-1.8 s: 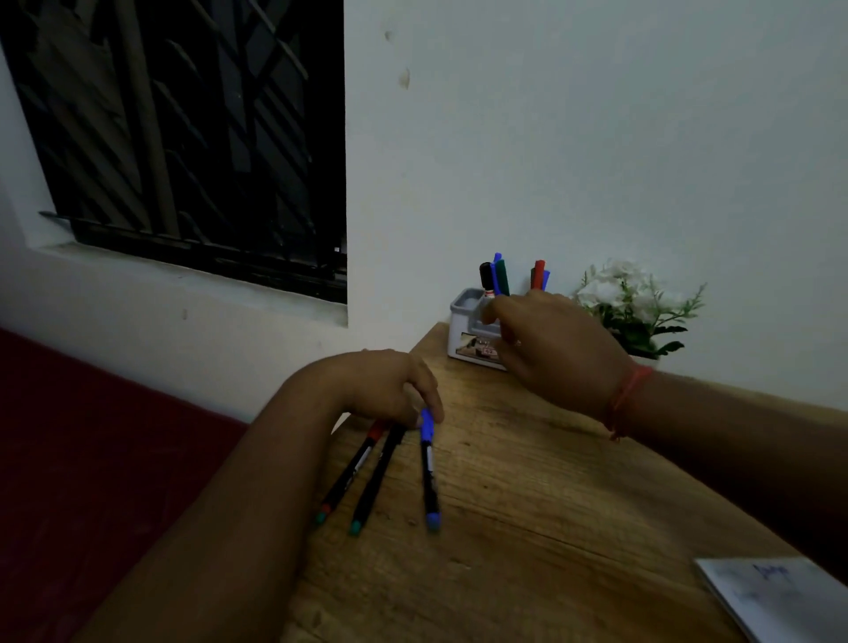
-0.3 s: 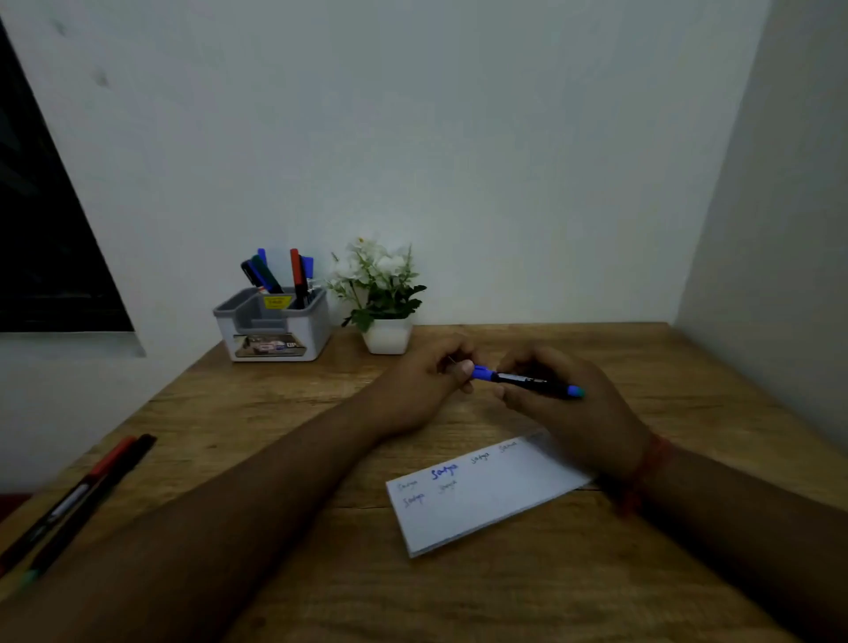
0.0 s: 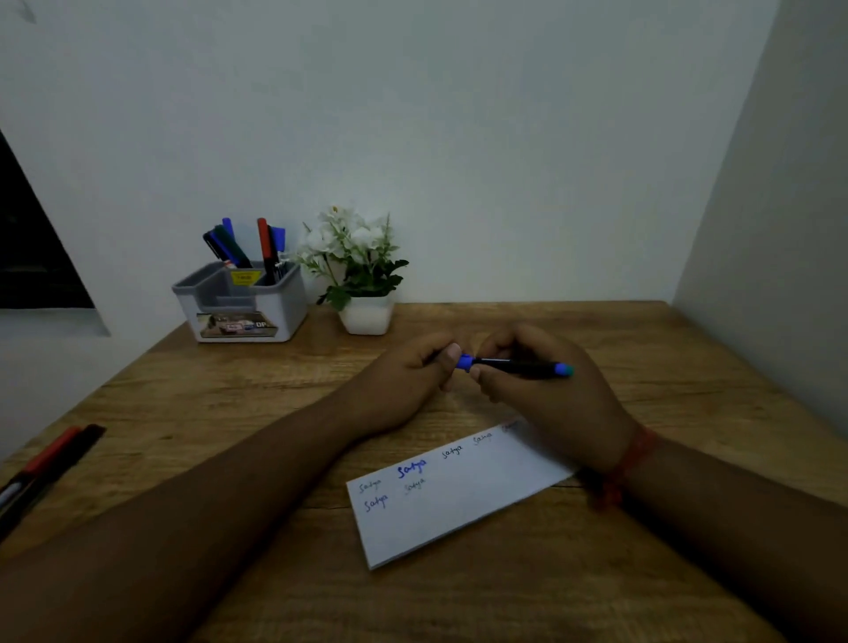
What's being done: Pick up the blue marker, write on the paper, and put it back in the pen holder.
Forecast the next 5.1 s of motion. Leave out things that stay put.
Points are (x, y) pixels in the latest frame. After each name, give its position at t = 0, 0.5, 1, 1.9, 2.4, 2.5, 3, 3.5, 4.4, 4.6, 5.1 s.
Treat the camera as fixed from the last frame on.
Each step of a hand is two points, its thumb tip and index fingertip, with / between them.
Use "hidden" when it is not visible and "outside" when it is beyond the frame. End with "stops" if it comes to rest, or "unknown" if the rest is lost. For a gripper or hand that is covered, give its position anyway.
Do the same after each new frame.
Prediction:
blue marker: (511, 366) (534, 388) (545, 369) (537, 437) (537, 438) (535, 437) (539, 432) (543, 431) (567, 410) (601, 378) (573, 341)
blue marker cap: (464, 362) (433, 362) (446, 387) hidden hidden hidden hidden hidden hidden hidden hidden
left hand: (457, 345)/(460, 372) (427, 347)/(429, 364) (445, 373)/(435, 335) (471, 389)/(458, 325) (473, 388)/(458, 326) (472, 389)/(458, 327) (472, 390)/(458, 325) (474, 391)/(459, 327) (474, 393)/(461, 328) (477, 394)/(463, 327) (454, 370)/(440, 323)
right hand: (478, 369)/(482, 360) (495, 381)/(504, 382) (503, 361)/(483, 360) (471, 462)/(471, 461) (469, 467)/(471, 466) (468, 467)/(471, 468) (471, 460)/(477, 461) (477, 459)/(483, 461) (497, 432)/(499, 435) (520, 384)/(525, 386) (523, 337)/(522, 326)

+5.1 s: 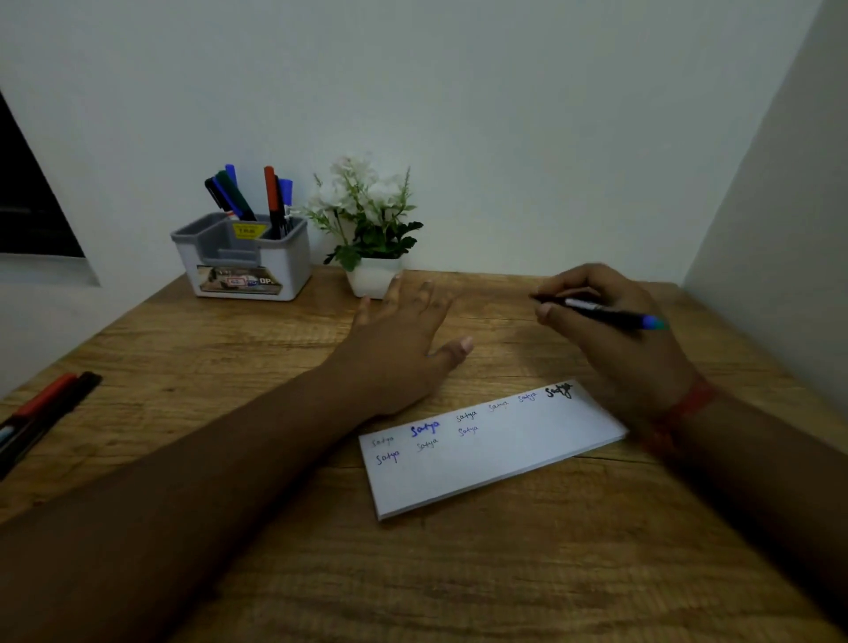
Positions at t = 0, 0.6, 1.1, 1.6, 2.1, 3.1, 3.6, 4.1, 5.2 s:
blue marker: (598, 312) (566, 332) (571, 329) (556, 334) (548, 327) (318, 243) (244, 176) (258, 202) (251, 207)
blue marker cap: hidden (446, 342) (458, 331) (468, 336) (479, 332) (326, 296) hidden hidden (245, 198)
left hand: (470, 337)/(454, 289) (460, 346)/(469, 332) (468, 336)/(483, 324) (480, 341)/(491, 323) (494, 340)/(500, 327) (226, 276)/(196, 196) (125, 264)/(89, 189) (148, 282)/(121, 214) (125, 289)/(125, 252)
right hand: (545, 306)/(545, 294) (531, 340)/(523, 323) (541, 329)/(525, 319) (530, 335)/(531, 327) (514, 329)/(521, 329) (305, 263)/(313, 252) (253, 156)/(256, 149) (248, 165)/(240, 162) (270, 229)/(233, 204)

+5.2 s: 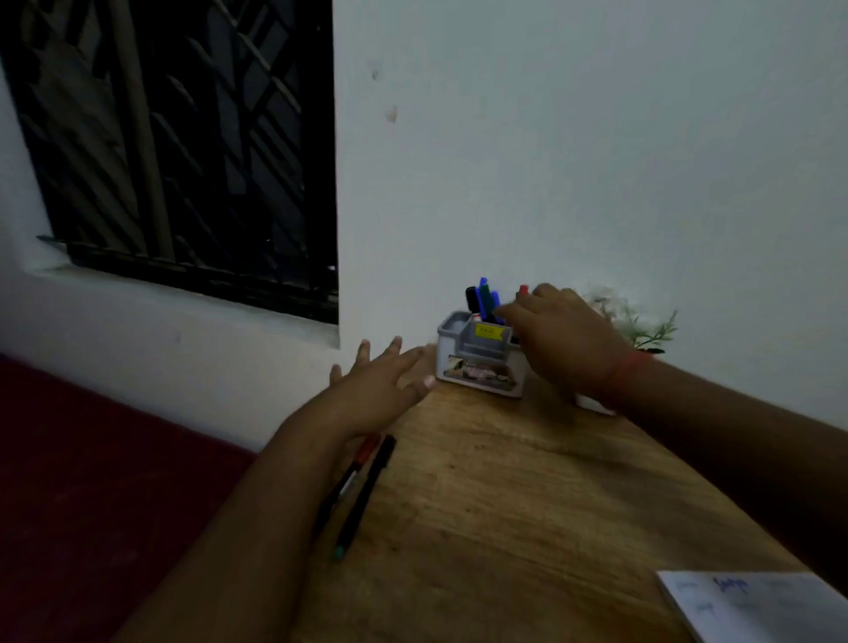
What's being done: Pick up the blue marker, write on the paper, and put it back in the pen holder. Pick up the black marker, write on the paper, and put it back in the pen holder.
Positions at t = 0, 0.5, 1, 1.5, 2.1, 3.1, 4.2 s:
black marker: (364, 496) (367, 496) (489, 489) (700, 460) outside outside outside
black marker cap: (384, 452) (388, 455) (445, 461) (619, 433) (784, 497) (749, 511) (749, 511)
left hand: (434, 377)/(422, 344) (373, 447)/(412, 446) (429, 457)/(445, 452) (598, 413)/(598, 431) (771, 466)/(777, 504) (757, 491)/(728, 450) (780, 531)/(749, 451)
right hand: (537, 342)/(508, 318) (537, 472)/(512, 437) (567, 472)/(538, 436) (708, 494)/(690, 432) (822, 499)/(827, 505) outside (837, 612)/outside

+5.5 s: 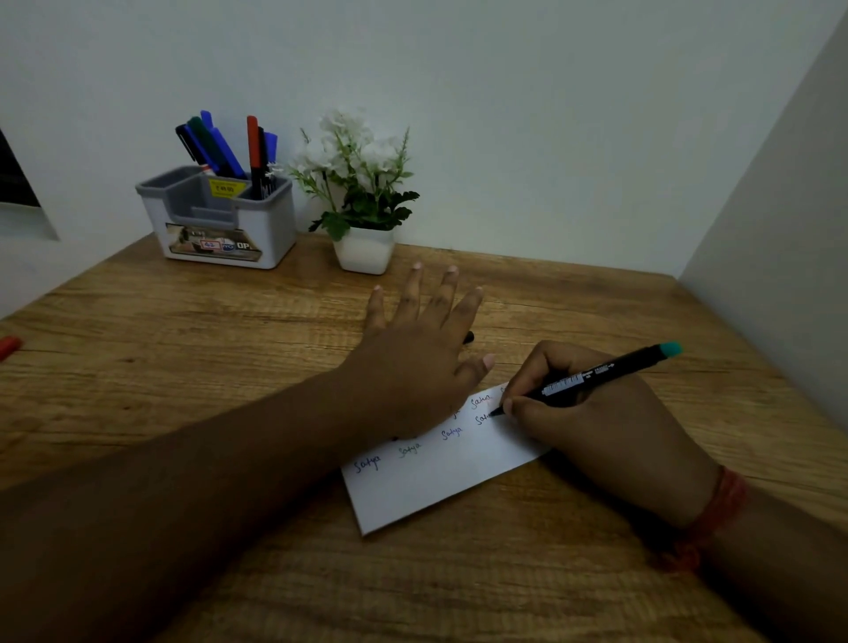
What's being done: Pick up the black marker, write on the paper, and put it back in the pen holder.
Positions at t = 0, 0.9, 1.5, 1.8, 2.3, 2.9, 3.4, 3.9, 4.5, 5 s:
black marker: (586, 381) (635, 348) (639, 343) (619, 342) (611, 347) (608, 352) (592, 349) (601, 320) (391, 245) (169, 142)
black marker cap: (468, 337) (468, 337) (450, 342) (463, 342) (483, 330) (488, 334) (512, 340) (525, 314) (387, 308) hidden
left hand: (489, 352)/(479, 281) (491, 352)/(483, 282) (462, 345)/(458, 321) (461, 336)/(464, 329) (466, 328)/(483, 323) (474, 329)/(489, 325) (503, 337)/(511, 336) (509, 308)/(519, 296) (285, 271)/(263, 166) (48, 272)/(23, 177)
right hand: (509, 402)/(511, 406) (547, 354)/(548, 362) (564, 329)/(566, 315) (562, 333)/(550, 315) (555, 344)/(548, 333) (546, 346)/(541, 332) (532, 350)/(545, 346) (558, 303)/(558, 310) (370, 292)/(377, 277) (198, 123)/(209, 128)

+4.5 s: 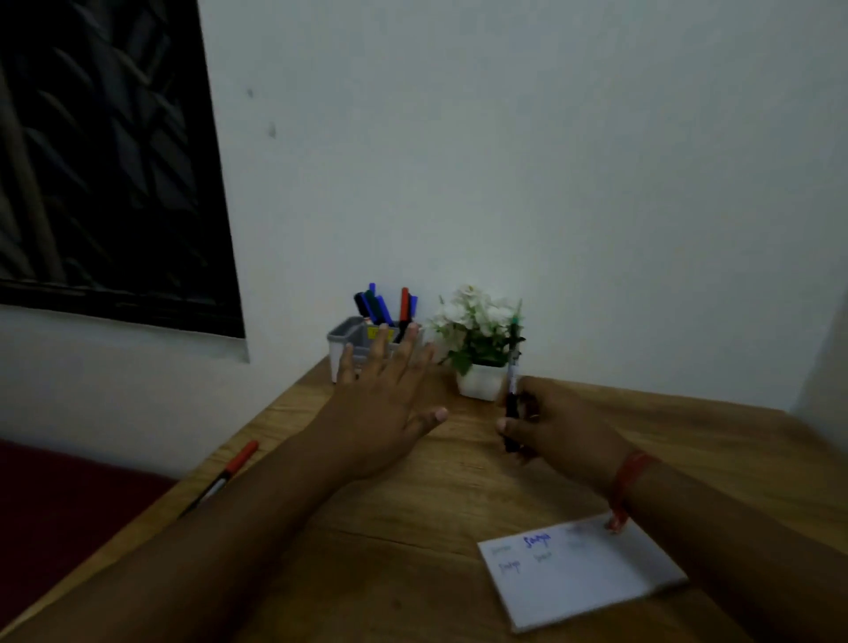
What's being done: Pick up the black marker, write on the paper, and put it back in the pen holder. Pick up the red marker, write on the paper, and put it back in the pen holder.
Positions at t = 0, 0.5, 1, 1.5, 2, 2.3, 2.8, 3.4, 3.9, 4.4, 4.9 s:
black marker: (513, 384) (360, 312) (336, 324) (339, 323) stops
red marker: (215, 485) (215, 485) (215, 485) (215, 485) (277, 487) (309, 471) (438, 425) (650, 433) (710, 443) (681, 447) (715, 430)
black marker cap: (511, 435) hidden hidden hidden (343, 312) stops
red marker cap: (241, 457) (241, 457) (241, 457) (241, 457) (247, 457) (268, 456) (395, 416) (597, 440) (560, 432) (546, 454) hidden
left hand: (444, 406)/(430, 333) (299, 401)/(288, 340) (271, 403)/(265, 356) (254, 426)/(279, 399) (240, 463)/(261, 455) (263, 458)/(278, 454) (388, 417)/(402, 419) (590, 434)/(608, 447) (565, 415)/(561, 453) (561, 456)/(558, 447) (587, 436)/(568, 384)
right hand: (498, 421)/(502, 410) (381, 301)/(385, 302) (340, 299)/(340, 301) (300, 317)/(304, 304) (288, 395)/(292, 381) (333, 413)/(334, 397) (491, 457)/(480, 430) (616, 435)/(618, 434) (654, 440)/(668, 449) (643, 446)/(651, 446) (654, 430)/(659, 424)

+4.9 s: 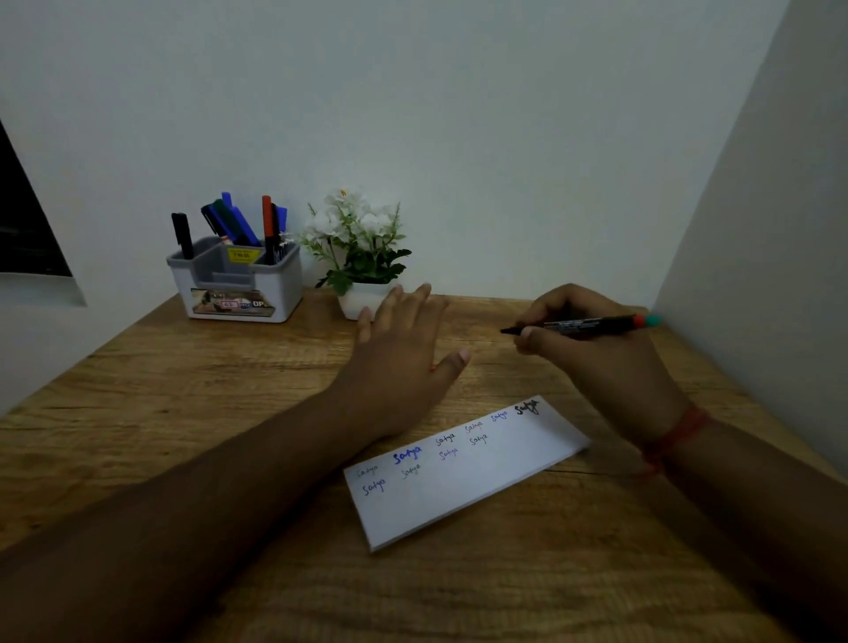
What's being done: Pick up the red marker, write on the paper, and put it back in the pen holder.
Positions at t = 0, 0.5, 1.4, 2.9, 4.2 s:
red marker: (580, 326) (576, 399) (574, 397) (580, 393) (592, 381)
left hand: (466, 347)/(450, 296) (486, 383)/(473, 313) (484, 386)/(472, 318) (484, 388)/(473, 320) (444, 373)/(446, 366)
right hand: (527, 333)/(530, 326) (516, 416)/(519, 417) (518, 420)/(519, 423) (525, 416)/(527, 416) (542, 377)/(530, 361)

